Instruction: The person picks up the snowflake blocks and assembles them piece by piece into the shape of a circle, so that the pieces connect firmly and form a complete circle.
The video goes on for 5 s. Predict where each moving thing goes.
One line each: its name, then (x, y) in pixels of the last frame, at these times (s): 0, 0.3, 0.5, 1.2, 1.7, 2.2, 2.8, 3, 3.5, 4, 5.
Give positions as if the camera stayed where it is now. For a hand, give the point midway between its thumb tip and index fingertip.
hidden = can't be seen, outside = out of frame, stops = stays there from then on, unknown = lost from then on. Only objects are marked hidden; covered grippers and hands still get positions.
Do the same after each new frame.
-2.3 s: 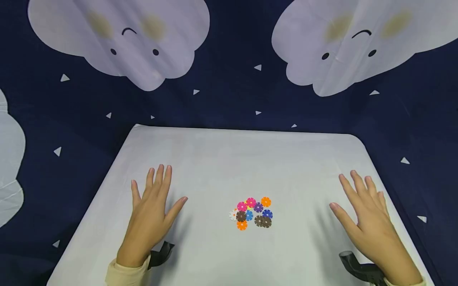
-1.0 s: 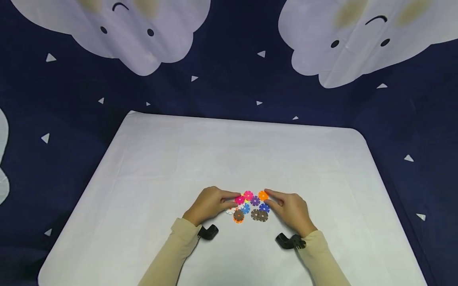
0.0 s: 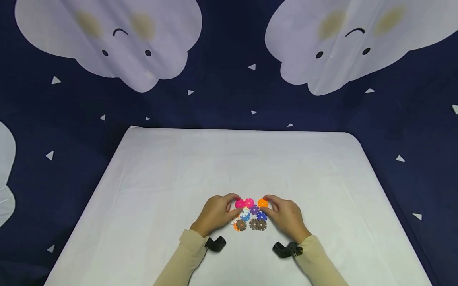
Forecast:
pink snowflake block: (240, 204) (239, 206) (243, 207) (246, 207) (247, 206) (247, 207) (245, 202) (246, 205) (243, 199) (249, 200) (248, 199)
orange snowflake block: (263, 203) (262, 204) (261, 207) (255, 211) (253, 210) (253, 211) (252, 205) (253, 208) (251, 203) (256, 201) (257, 203)
right hand: (262, 205) (262, 206) (261, 209) (256, 214) (255, 212) (255, 213) (254, 207) (255, 207) (253, 203) (258, 201) (258, 202)

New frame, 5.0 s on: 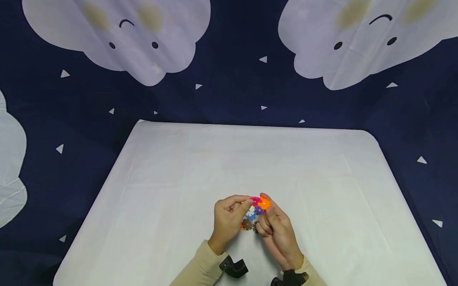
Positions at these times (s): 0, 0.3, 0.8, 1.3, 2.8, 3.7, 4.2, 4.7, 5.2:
pink snowflake block: (255, 199) (256, 199) (242, 191) (234, 186) (250, 197) (251, 199) (252, 200) (256, 205) (249, 207)
orange snowflake block: (265, 203) (264, 202) (252, 193) (243, 186) (260, 199) (262, 201) (263, 202) (266, 206) (258, 216)
dark blue snowflake block: (264, 219) (264, 219) (264, 219) (265, 219) (275, 202) (273, 202) (273, 203) (274, 205) (264, 209)
left hand: (254, 201) (253, 200) (242, 191) (233, 186) (249, 199) (250, 201) (252, 202) (256, 206) (261, 211)
right hand: (266, 202) (265, 200) (271, 203) (266, 217) (281, 204) (278, 204) (277, 203) (278, 203) (268, 205)

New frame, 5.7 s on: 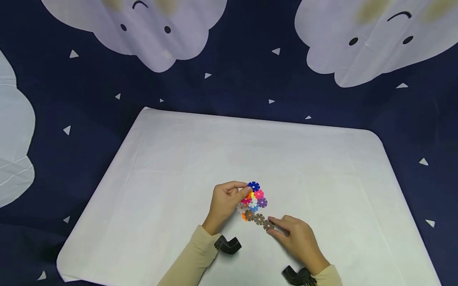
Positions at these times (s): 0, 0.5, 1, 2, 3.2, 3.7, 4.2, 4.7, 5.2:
pink snowflake block: (247, 200) (248, 204) (247, 211) (246, 210) (243, 220) hidden hidden hidden hidden
orange snowflake block: (249, 195) (252, 200) (252, 204) (251, 203) (246, 212) (244, 207) (247, 209) (246, 209) hidden
dark blue snowflake block: (253, 187) (257, 191) (258, 194) (258, 195) (250, 198) (248, 201) (250, 204) stops
brown snowflake block: (268, 225) (277, 210) (269, 194) (268, 195) (260, 198) (257, 197) (259, 200) (259, 200) (262, 203)
left hand: (252, 189) (254, 193) (256, 196) (255, 194) (262, 199) (260, 199) (262, 202) (262, 203) (264, 206)
right hand: (269, 226) (282, 208) (275, 196) (271, 194) (268, 198) (262, 203) (267, 205) (276, 201) (272, 202)

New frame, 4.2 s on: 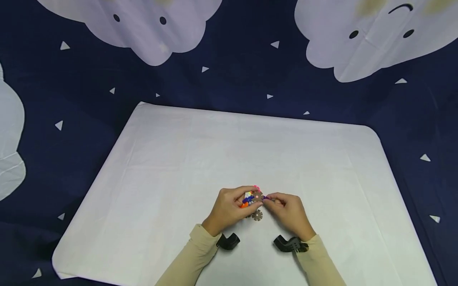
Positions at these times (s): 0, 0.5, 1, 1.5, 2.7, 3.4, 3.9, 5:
pink snowflake block: hidden hidden hidden (247, 215) (238, 213) (241, 216) (235, 218) (234, 225)
orange snowflake block: (245, 205) (244, 205) hidden hidden (239, 206) (238, 209) (237, 211) (230, 218)
dark blue snowflake block: (248, 199) (248, 199) (249, 201) (251, 198) (242, 194) (242, 196) hidden (225, 210)
purple snowflake block: (266, 198) (268, 196) (268, 197) (269, 194) (260, 190) (261, 191) (257, 194) (232, 196)
brown snowflake block: (257, 215) (257, 215) (257, 215) (257, 215) (267, 202) (271, 196) (264, 198) (240, 192)
left hand: (260, 198) (260, 199) (263, 202) (262, 198) (253, 193) (257, 192) (254, 195) (232, 195)
right hand: (265, 201) (274, 197) (270, 198) (272, 190) (268, 206) (269, 199) (264, 202) (256, 200)

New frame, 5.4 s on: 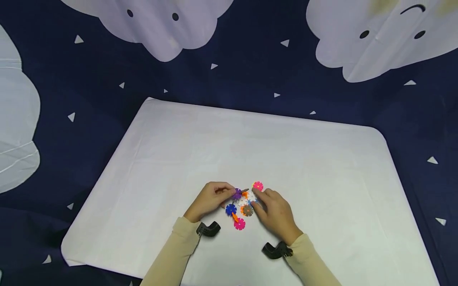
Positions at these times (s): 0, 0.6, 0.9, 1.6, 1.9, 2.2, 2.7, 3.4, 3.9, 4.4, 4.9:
pink snowflake block: (240, 224) (237, 226) (238, 228) (233, 230) (243, 228) (243, 227) (241, 228) (244, 236) (247, 222) (246, 224) (243, 214)
orange snowflake block: (235, 218) (234, 218) (235, 220) (231, 222) (239, 220) (240, 221) (238, 220) (239, 228) (239, 219) (240, 219) (238, 208)
dark blue snowflake block: (231, 210) (231, 209) (232, 212) (230, 213) (234, 213) (236, 213) (236, 211) (236, 219) (231, 216) (234, 213) (234, 198)
brown snowflake block: hidden hidden hidden hidden hidden hidden (240, 203) (238, 211) (227, 209) (231, 206) (237, 191)
purple snowflake block: (237, 195) (238, 195) (240, 198) (240, 203) (242, 198) (243, 199) (244, 196) (242, 205) (240, 206) (239, 204) (251, 192)
brown snowflake block: (245, 191) (246, 194) (248, 195) (249, 202) (249, 198) (250, 198) (252, 198) (251, 204) (249, 208) (247, 205) hidden
white snowflake block: (252, 197) (255, 202) (257, 198) (256, 202) (256, 199) (256, 198) (259, 198) (256, 204) (255, 206) hidden hidden
left hand: (237, 192) (242, 194) (244, 195) (245, 197) (246, 194) (246, 193) (238, 213) (244, 214) (237, 210) (235, 210) (239, 194)

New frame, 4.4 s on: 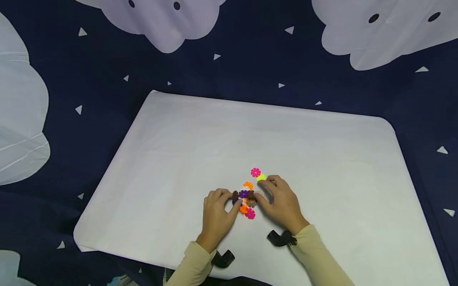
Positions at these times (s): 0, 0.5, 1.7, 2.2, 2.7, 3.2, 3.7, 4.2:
pink snowflake block: (250, 214) (246, 204) hidden hidden hidden (246, 191) (241, 196) (231, 194)
orange snowflake block: (244, 209) (242, 198) hidden hidden hidden (248, 188) (242, 189) (232, 186)
dark blue snowflake block: (238, 203) (237, 188) (252, 187) (252, 184) (252, 183) (251, 182) (244, 182) (236, 178)
brown snowflake block: (235, 196) (240, 182) (260, 187) (261, 186) (260, 184) (259, 184) (250, 179) hidden
purple snowflake block: (243, 194) (254, 183) (270, 187) (270, 186) (268, 183) (266, 182) (256, 175) (246, 168)
white snowflake block: hidden hidden hidden hidden hidden hidden (269, 186) (258, 173)
left hand: (239, 200) (243, 184) (258, 184) (258, 182) (259, 181) (260, 180) (252, 166) (248, 161)
right hand: (258, 192) (259, 186) (275, 187) (275, 187) (272, 184) (270, 184) (261, 175) (250, 165)

